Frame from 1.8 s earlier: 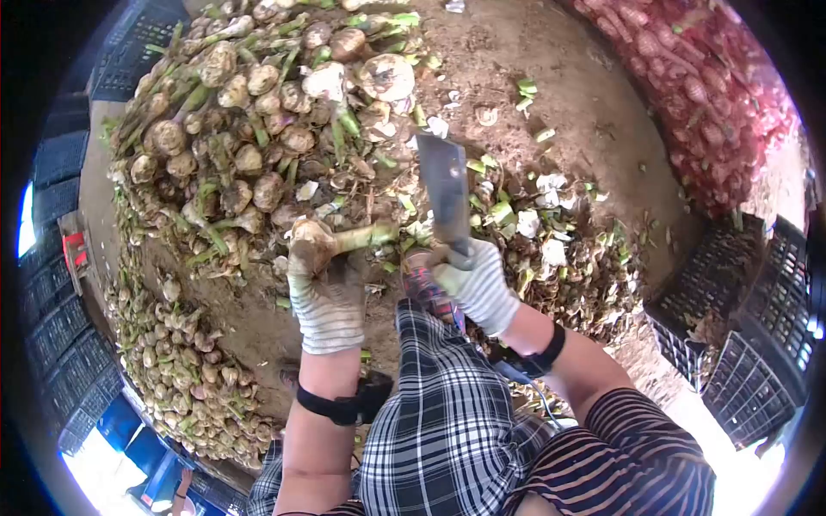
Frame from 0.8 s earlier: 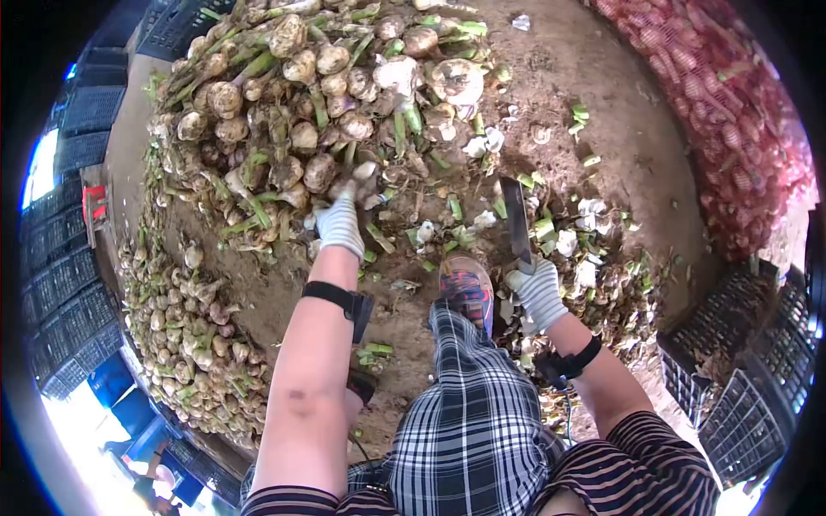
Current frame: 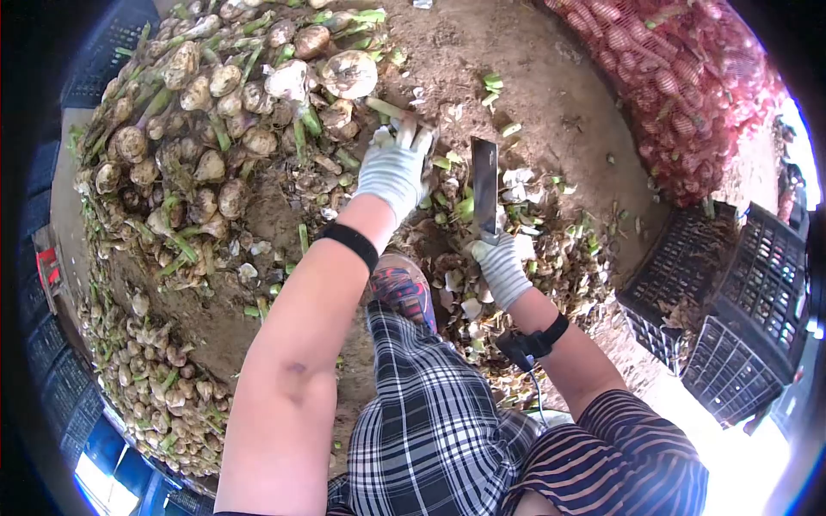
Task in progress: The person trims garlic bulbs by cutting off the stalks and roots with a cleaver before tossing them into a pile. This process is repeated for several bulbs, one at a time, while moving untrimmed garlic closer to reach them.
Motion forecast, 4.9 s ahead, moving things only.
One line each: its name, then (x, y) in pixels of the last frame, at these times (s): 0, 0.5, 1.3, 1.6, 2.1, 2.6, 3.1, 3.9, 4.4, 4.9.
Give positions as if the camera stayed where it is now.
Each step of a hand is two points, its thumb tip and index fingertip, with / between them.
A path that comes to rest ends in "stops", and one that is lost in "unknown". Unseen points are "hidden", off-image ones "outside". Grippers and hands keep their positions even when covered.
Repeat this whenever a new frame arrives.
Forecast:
steel cleaver: (484, 187) (486, 184) (375, 290) (352, 313) (370, 279) (395, 255) (470, 187) (488, 207) (550, 173) (540, 178)
brownish garlic bulb: hidden (414, 163) (369, 253) (367, 267) (336, 254) (337, 268) (310, 244) (150, 340) hidden hidden
large pale garlic bulb: (348, 74) (348, 74) (348, 74) (348, 74) (348, 74) (348, 74) (348, 74) (348, 74) (348, 74) (327, 133)
left hand: (416, 178)/(424, 126) (397, 180)/(400, 132) (352, 275)/(381, 245) (328, 250)/(377, 245) (325, 257)/(338, 241) (351, 267)/(351, 252) (319, 260)/(308, 230) (171, 341)/(182, 324) (458, 203)/(437, 165) (374, 96)/(368, 53)
right hand: (466, 246)/(467, 239) (477, 238)/(478, 231) (441, 291)/(448, 271) (419, 300)/(417, 273) (446, 278)/(445, 271) (454, 272)/(445, 260) (474, 238)/(467, 229) (477, 265)/(476, 258) (503, 237)/(500, 236) (494, 242)/(495, 238)

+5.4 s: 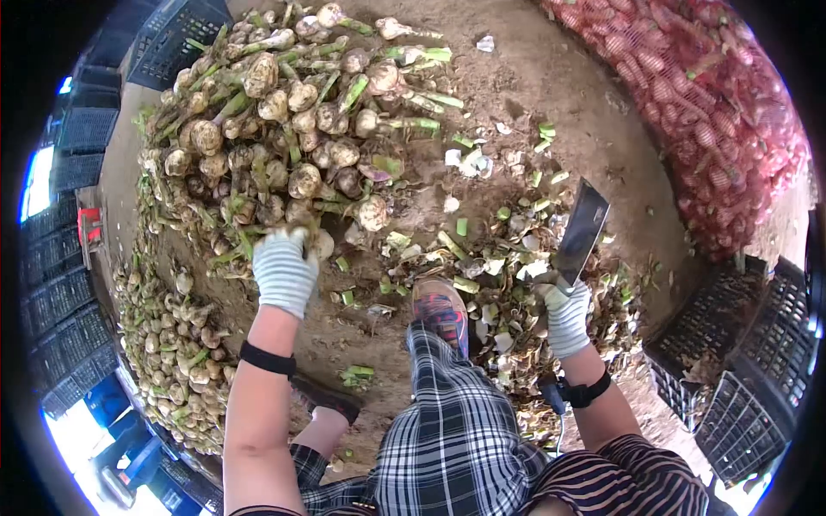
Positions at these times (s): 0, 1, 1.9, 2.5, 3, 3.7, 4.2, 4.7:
steel cleaver: (582, 233) (583, 239) (575, 252) (569, 301) outside (334, 206) (282, 252) (431, 233)
dirty garlic bulb: hidden hidden hidden (192, 386) outside (235, 319) (273, 315) hidden
left hand: (321, 244)/(312, 217) (268, 315)/(266, 293) (291, 281)/(295, 261) (225, 416)/(197, 354) (231, 514)/outside (245, 318)/(214, 297) (277, 308)/(262, 296) (205, 364)/(205, 346)
right hand: (538, 285)/(539, 281) (542, 286)/(542, 285) (534, 307)/(535, 305) (532, 382)/(528, 372) outside (377, 279)/(378, 278) (320, 299)/(327, 297) (449, 279)/(446, 281)

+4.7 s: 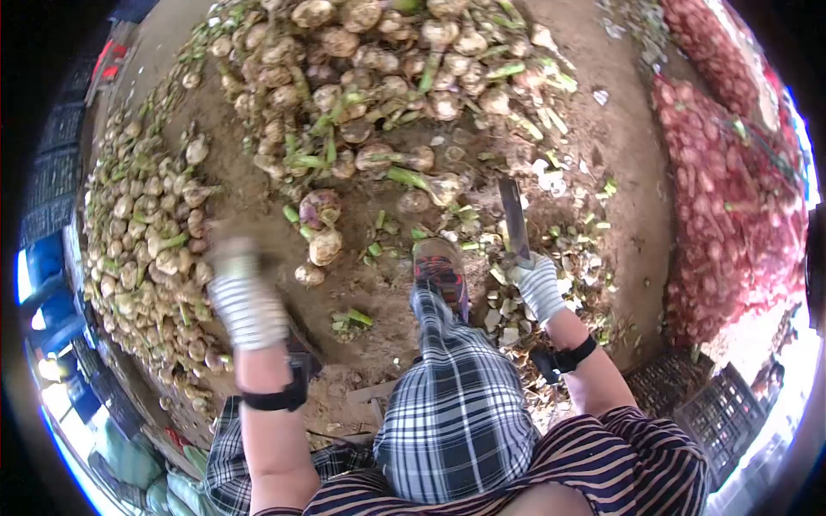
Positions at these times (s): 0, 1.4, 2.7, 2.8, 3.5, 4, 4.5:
steel cleaver: (514, 219) (511, 225) (517, 216) (522, 214) (520, 210) (427, 259) (519, 216)
garlic bulb with withered stalk: (413, 201) (359, 186) hidden hidden hidden hidden hidden
garlic bulb with green stalk: (444, 190) (444, 190) (444, 190) (444, 190) (452, 183) (436, 229) (441, 229)
left hand: (238, 250)/(241, 227) (316, 164)/(376, 176) unknown
right hand: (512, 265)/(508, 265) (507, 278)/(502, 270) (511, 262)/(508, 262) (514, 263)/(511, 260) (520, 259)/(521, 256) (490, 267)/(494, 257) (547, 252)/(547, 247)

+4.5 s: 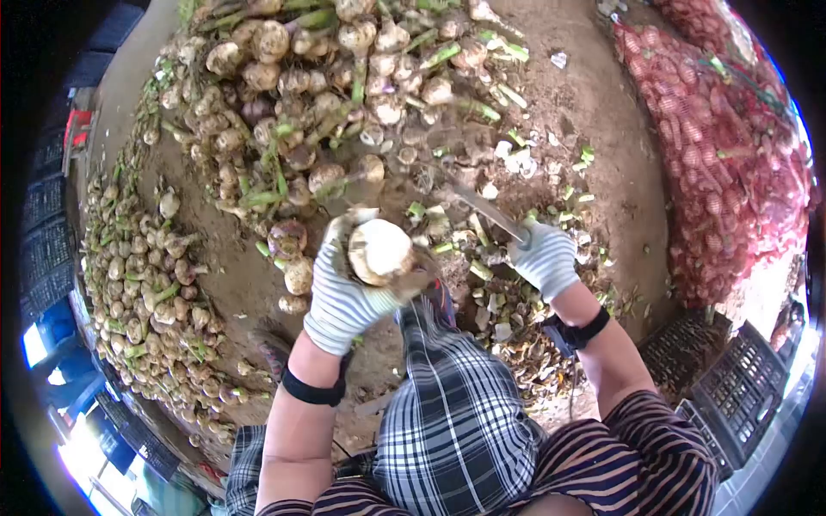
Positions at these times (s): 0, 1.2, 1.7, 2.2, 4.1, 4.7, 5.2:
steel cleaver: (484, 209) (503, 208) (443, 205) (390, 264) (470, 206) (366, 273) (466, 177)
garlic bulb with green stalk: (381, 250) (94, 309) hidden hidden hidden hidden hidden
small garlic bulb with stalk: (370, 169) (370, 169) (396, 165) (370, 231) hidden hidden hidden
garlic bulb with pale stalk: hidden hidden hidden (333, 118) (352, 146) (378, 234) (330, 212)
left hand: (415, 282)/(372, 227) (156, 245)/(123, 258) (380, 176)/(373, 162) (380, 251)/(389, 231) (333, 152)/(334, 128) (404, 273)/(403, 243) (322, 207)/(335, 198)
right hand: (520, 242)/(521, 237) (510, 247)/(504, 246) (481, 238)/(479, 235) (459, 264)/(462, 257) (483, 225)/(482, 223) (437, 265)/(442, 253) (456, 239)/(449, 241)

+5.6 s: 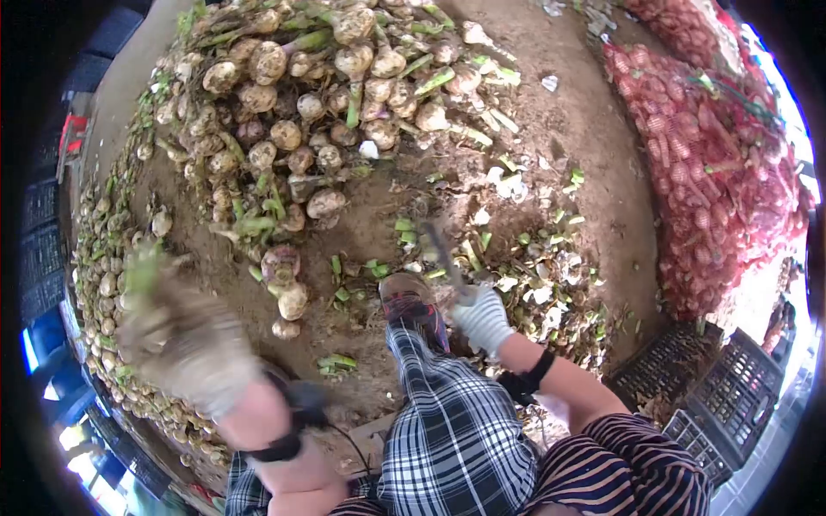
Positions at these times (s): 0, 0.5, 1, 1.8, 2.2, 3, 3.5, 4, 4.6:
steel cleaver: (445, 258) (477, 210) (392, 268) (473, 208) (419, 231) (444, 222) (371, 300) (440, 258) (394, 270)
small garlic bulb with green stalk: (343, 133) (341, 192) (341, 252) (309, 258) (326, 246) hidden hidden hidden hidden
purple garlic bulb: (280, 264) (280, 264) (280, 264) (280, 264) (280, 264) (286, 267) (340, 268) (367, 347) (352, 264)
left hand: (132, 323)/(138, 279) (319, 127)/(340, 133) (350, 264)/(356, 243) (332, 249)/(319, 244) (342, 228)/(343, 222) (287, 284)/(263, 251) (361, 303)/(363, 274) (371, 337)/(363, 288) (337, 269)/(353, 238)
right hand: (449, 297)/(448, 294) (462, 267)/(468, 265) (466, 268)/(468, 265) (461, 275)/(461, 267) (434, 282)/(437, 282) (452, 275)/(450, 263) (434, 302)/(438, 288) (480, 279)/(482, 276) (448, 294)/(450, 292)

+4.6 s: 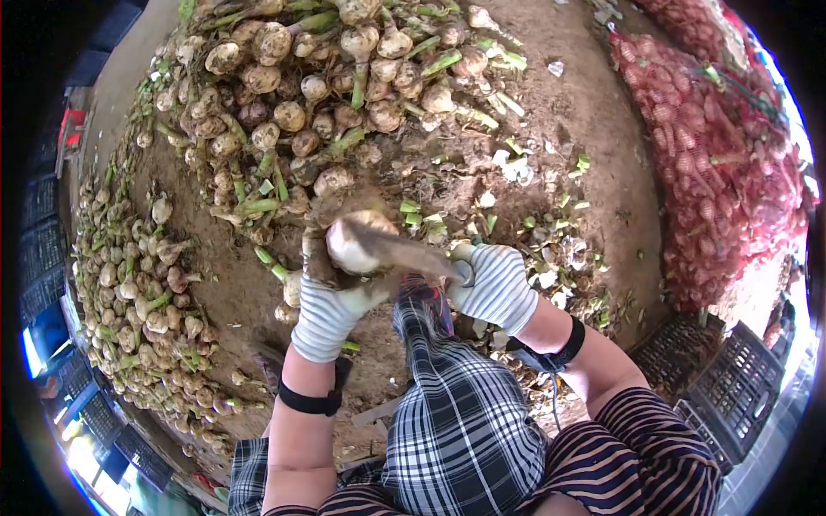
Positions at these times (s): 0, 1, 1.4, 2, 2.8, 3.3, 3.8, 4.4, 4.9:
steel cleaver: (400, 250) (485, 214) (413, 241) (386, 295) (437, 199) (488, 132) (421, 248) (390, 268) (428, 219)
large garlic bulb with green stalk: (293, 288) (293, 288) (323, 261) (376, 267) (384, 273) (443, 287) (376, 239) (360, 225) (383, 278)
left hand: (343, 247)/(359, 217) (239, 294)/(214, 265) (346, 289)/(344, 258) (404, 312)/(395, 273) (344, 252)/(370, 232) (433, 306)/(440, 244) (387, 270)/(385, 220) (384, 272)/(366, 215) (430, 290)/(393, 227)
right hand: (455, 275)/(458, 273) (494, 260)/(496, 257) (464, 259)/(467, 257) (441, 286)/(440, 265) (449, 267)/(437, 255) (453, 216)/(444, 210) (483, 269)/(480, 264) (469, 259)/(477, 248) (486, 248)/(491, 245)

